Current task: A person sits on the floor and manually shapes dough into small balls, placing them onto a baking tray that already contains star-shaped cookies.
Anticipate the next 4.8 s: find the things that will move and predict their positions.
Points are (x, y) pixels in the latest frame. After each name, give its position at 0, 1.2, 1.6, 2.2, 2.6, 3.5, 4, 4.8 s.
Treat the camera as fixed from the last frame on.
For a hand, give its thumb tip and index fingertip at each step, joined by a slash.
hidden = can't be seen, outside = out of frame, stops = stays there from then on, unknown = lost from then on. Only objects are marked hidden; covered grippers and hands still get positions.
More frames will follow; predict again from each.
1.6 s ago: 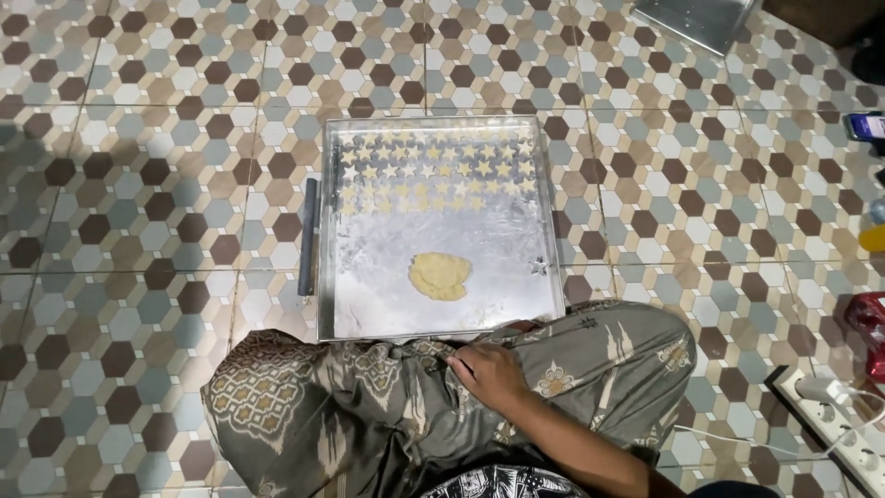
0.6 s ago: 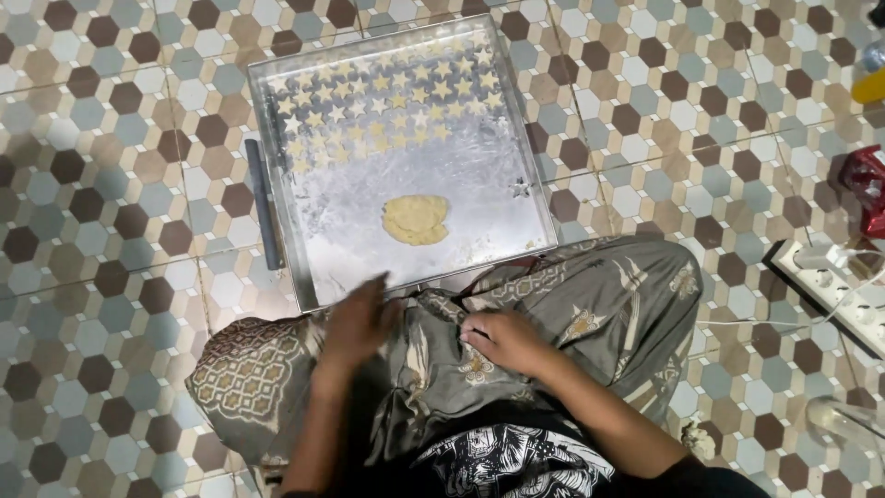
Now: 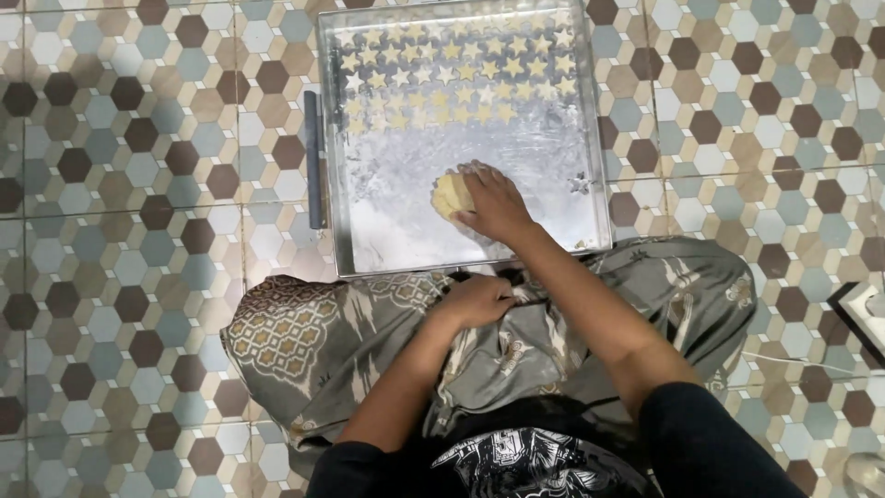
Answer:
large yellow dough lump: (454, 196) (509, 204) (503, 200) (494, 196) (517, 198) (496, 208) (465, 206) (482, 187)
left hand: (511, 300)/(504, 303) (509, 195)/(502, 196) (501, 198)/(494, 200) (483, 190)/(476, 189) (465, 187)/(504, 180) (511, 206)/(494, 201) (470, 193)/(456, 197) (488, 181)/(471, 173)
right hand: (462, 217)/(462, 173) (516, 194)/(517, 189) (504, 189)/(510, 204) (486, 220)/(508, 186) (487, 222)/(515, 182) (484, 245)/(483, 231) (486, 246)/(493, 242) (672, 170)/(619, 176)

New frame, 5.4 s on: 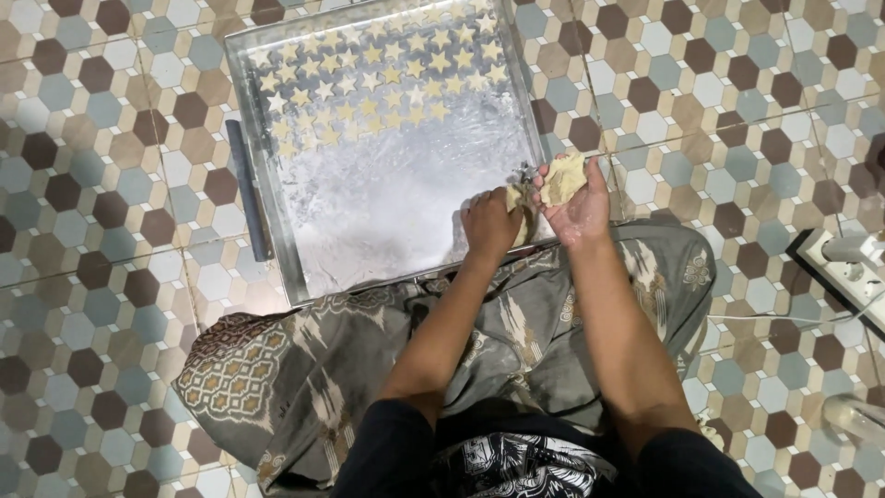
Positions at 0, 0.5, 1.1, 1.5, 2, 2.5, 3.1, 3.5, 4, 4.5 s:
small dough piece: (563, 180) (499, 188) (419, 202) (419, 202) (412, 208) (363, 239) (342, 265) (344, 263) (339, 259) (335, 243)
left hand: (520, 211)/(505, 196) (369, 226)/(365, 218) (264, 237)/(262, 231) (260, 234)/(257, 226) (256, 236)/(257, 226) (306, 265)/(305, 259) stops
right hand: (600, 153)/(563, 154) (486, 188)/(494, 174) (374, 260)/(357, 251) (346, 284)/(354, 280) (431, 194)/(426, 186) (384, 243)/(382, 221) (371, 268)/(348, 266) (376, 272)/(357, 261) (359, 253)/(359, 249) (364, 249)/(348, 233)

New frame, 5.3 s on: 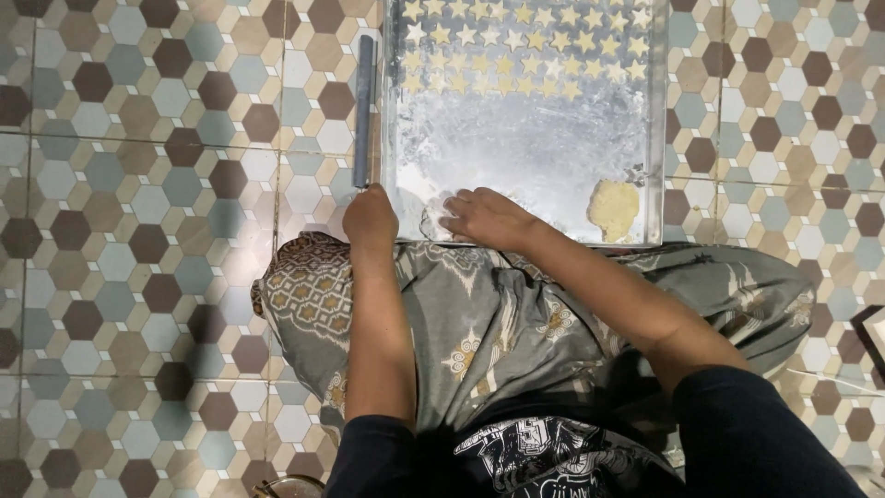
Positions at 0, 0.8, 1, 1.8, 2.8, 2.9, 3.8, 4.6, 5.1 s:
small dough piece: (441, 217) (464, 186) (463, 186) (504, 192) (528, 187) (522, 183) (521, 182) (494, 185) (540, 177)
left hand: (377, 206)/(378, 205) (377, 205)/(378, 204) (377, 206)/(378, 204) (385, 187)/(382, 178) (534, 162)/(523, 159) (526, 157)/(515, 153) (503, 152)/(507, 152) (469, 136)/(491, 160) (532, 151)/(523, 153)
right hand: (454, 236)/(451, 222) (473, 204)/(468, 177) (470, 206)/(460, 178) (509, 202)/(506, 187) (523, 186)/(519, 185) (520, 184)/(515, 184) (501, 195)/(507, 199) (511, 193)/(517, 207) (533, 180)/(526, 174)

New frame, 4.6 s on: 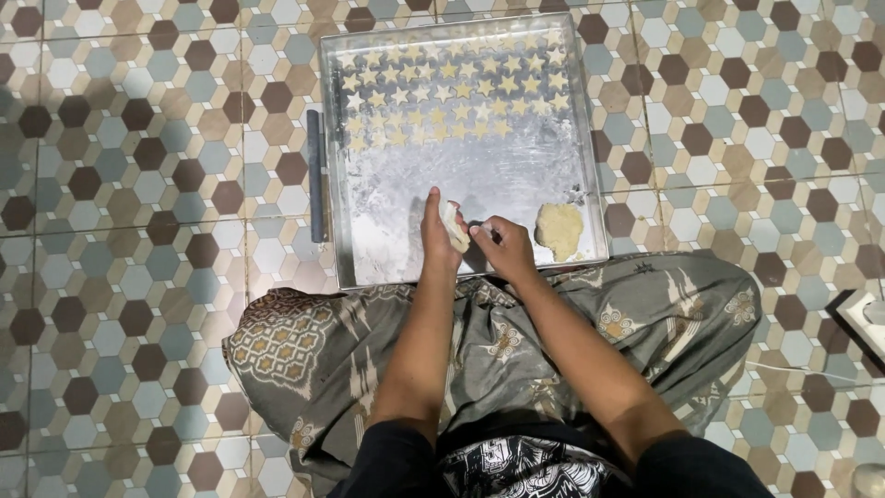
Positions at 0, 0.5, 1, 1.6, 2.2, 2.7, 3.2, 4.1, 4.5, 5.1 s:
small dough piece: (454, 225) (491, 212) (477, 221) (470, 228) (477, 225) (474, 211) (473, 218) (472, 224) (488, 215) (486, 227)
left hand: (428, 187)/(454, 204) (479, 191)/(482, 193) (491, 201)/(477, 194) (466, 195)/(457, 204) (444, 192)/(454, 199) (502, 211)/(480, 195) (490, 207)/(478, 197) (487, 209)/(480, 196) (461, 192)/(467, 189) (492, 206)/(491, 213)
right hand: (473, 231)/(482, 242) (491, 216)/(490, 211) (469, 247)/(468, 238) (462, 241)/(475, 225) (467, 232)/(475, 225) (474, 219)/(505, 202) (473, 231)/(477, 215) (483, 223)/(481, 214) (482, 216)/(486, 203) (493, 209)/(482, 216)

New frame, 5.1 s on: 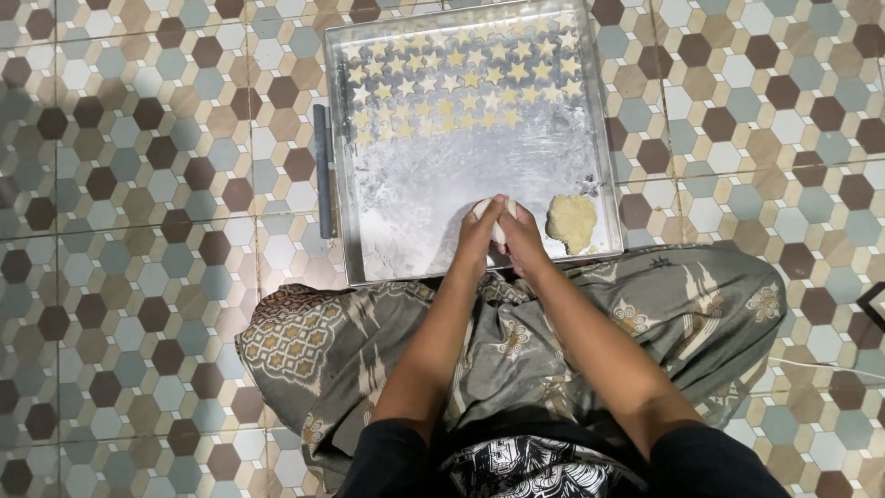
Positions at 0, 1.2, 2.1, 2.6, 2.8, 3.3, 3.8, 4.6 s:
small dough piece: (495, 219) (508, 215) (514, 205) (517, 217) (527, 219) (503, 219) (482, 240) (514, 236)
left hand: (502, 197)/(501, 204) (509, 203)/(503, 202) (519, 217)/(507, 212) (521, 223)/(518, 220) (539, 218)/(519, 210) (517, 204)/(520, 210) (453, 194)/(463, 218) (520, 199)/(519, 208)
right hand: (502, 200)/(491, 207) (530, 189)/(522, 194) (536, 185)/(539, 189) (534, 185)/(529, 209) (553, 187)/(541, 207) (529, 202)/(522, 209) (496, 208)/(491, 201) (530, 189)/(504, 217)

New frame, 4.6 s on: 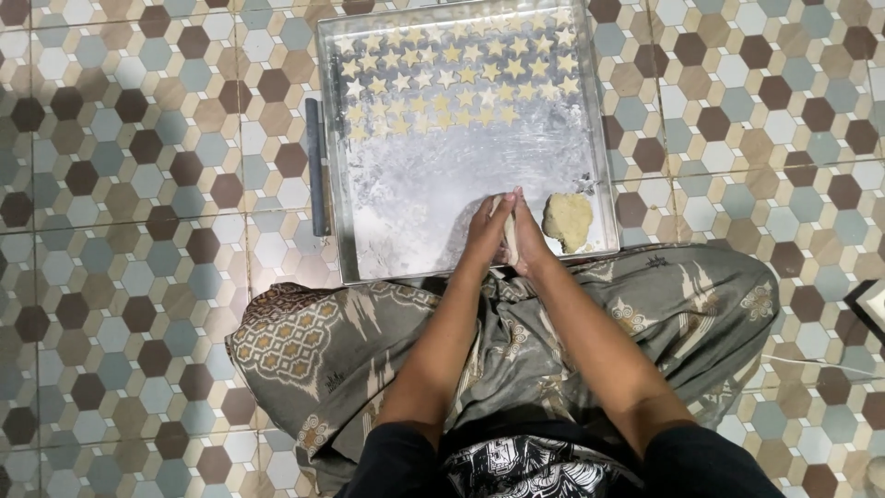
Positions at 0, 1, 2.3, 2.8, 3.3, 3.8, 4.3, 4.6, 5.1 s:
small dough piece: (507, 232) (513, 209) (490, 203) (522, 209) (502, 219) (482, 214) (496, 216) (493, 227) (487, 226)
left hand: (515, 196)/(513, 205) (513, 224)/(525, 204) (487, 192)/(486, 191) (521, 226)/(513, 178) (489, 189)/(505, 197) (502, 202)/(488, 197) (471, 185)/(493, 198) (466, 195)/(510, 209) (481, 185)/(494, 199)
right hand: (523, 185)/(497, 214) (543, 188)/(502, 204) (504, 207)/(503, 186) (510, 201)/(516, 198) (488, 214)/(496, 215) (481, 230)/(486, 186) (483, 217)/(489, 191) (477, 214)/(491, 223) (470, 227)/(480, 198)

